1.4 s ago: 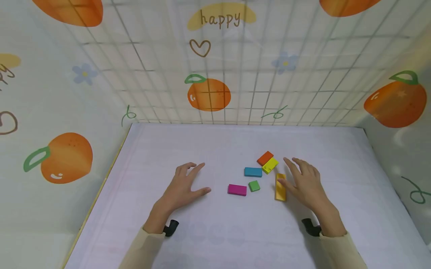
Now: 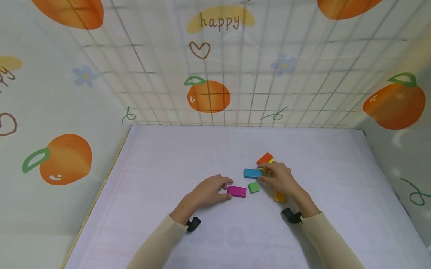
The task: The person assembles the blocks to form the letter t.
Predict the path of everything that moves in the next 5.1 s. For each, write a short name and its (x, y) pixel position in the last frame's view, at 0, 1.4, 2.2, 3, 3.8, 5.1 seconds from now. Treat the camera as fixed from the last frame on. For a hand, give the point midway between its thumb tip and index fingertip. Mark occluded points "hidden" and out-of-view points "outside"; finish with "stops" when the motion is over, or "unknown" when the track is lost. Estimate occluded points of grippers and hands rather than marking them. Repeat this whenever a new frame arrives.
magenta block: (237, 191) (234, 189) (215, 176) (204, 173) stops
blue block: (253, 173) (253, 172) (248, 170) (239, 170) (234, 171) (222, 173)
left hand: (230, 190) (229, 188) (210, 176) (200, 173) stops
right hand: (256, 173) (256, 174) (251, 172) (243, 172) (237, 173) (225, 175)

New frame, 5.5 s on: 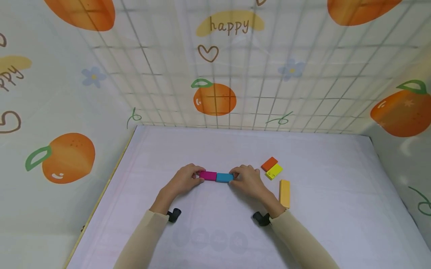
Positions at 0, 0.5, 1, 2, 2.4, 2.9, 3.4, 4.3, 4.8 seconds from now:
right hand: (228, 179) (227, 178) (227, 178) (250, 172) (263, 172) (275, 169) (275, 171) (276, 172) (271, 169)

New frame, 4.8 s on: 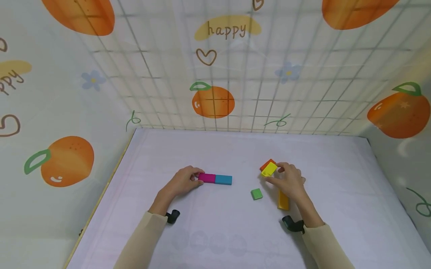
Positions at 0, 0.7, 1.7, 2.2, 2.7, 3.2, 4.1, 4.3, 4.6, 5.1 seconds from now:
bright yellow block: (269, 170) (254, 163) (229, 159) (219, 162) (216, 165) stops
right hand: (270, 170) (254, 164) (228, 160) (218, 163) (216, 165) (216, 167) (216, 167) (217, 165) (224, 164) (240, 166)

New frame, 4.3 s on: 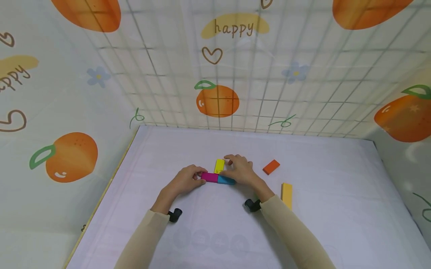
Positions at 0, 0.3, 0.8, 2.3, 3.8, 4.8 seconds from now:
right hand: (220, 165) (227, 163) (244, 167) (281, 186) (285, 197) (277, 195)

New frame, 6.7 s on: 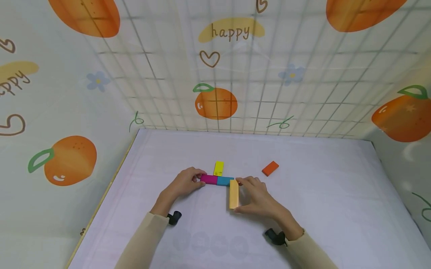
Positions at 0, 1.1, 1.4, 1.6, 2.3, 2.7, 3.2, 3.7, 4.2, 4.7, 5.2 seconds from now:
long orange-yellow block: (234, 194) (216, 196) stops
right hand: (233, 195) (215, 196) (214, 196) (213, 196) (213, 197) (214, 196) (221, 193) (233, 193) (243, 193) (252, 194) (256, 195)

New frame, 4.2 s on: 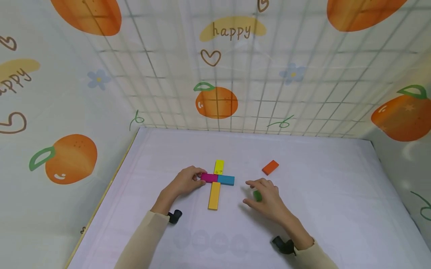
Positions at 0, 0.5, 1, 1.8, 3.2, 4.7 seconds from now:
small green block: (258, 196) (258, 196) (258, 196) (259, 194) (239, 204) (220, 216)
right hand: (243, 192) (252, 192) (256, 193) (257, 195) (237, 204) (217, 218)

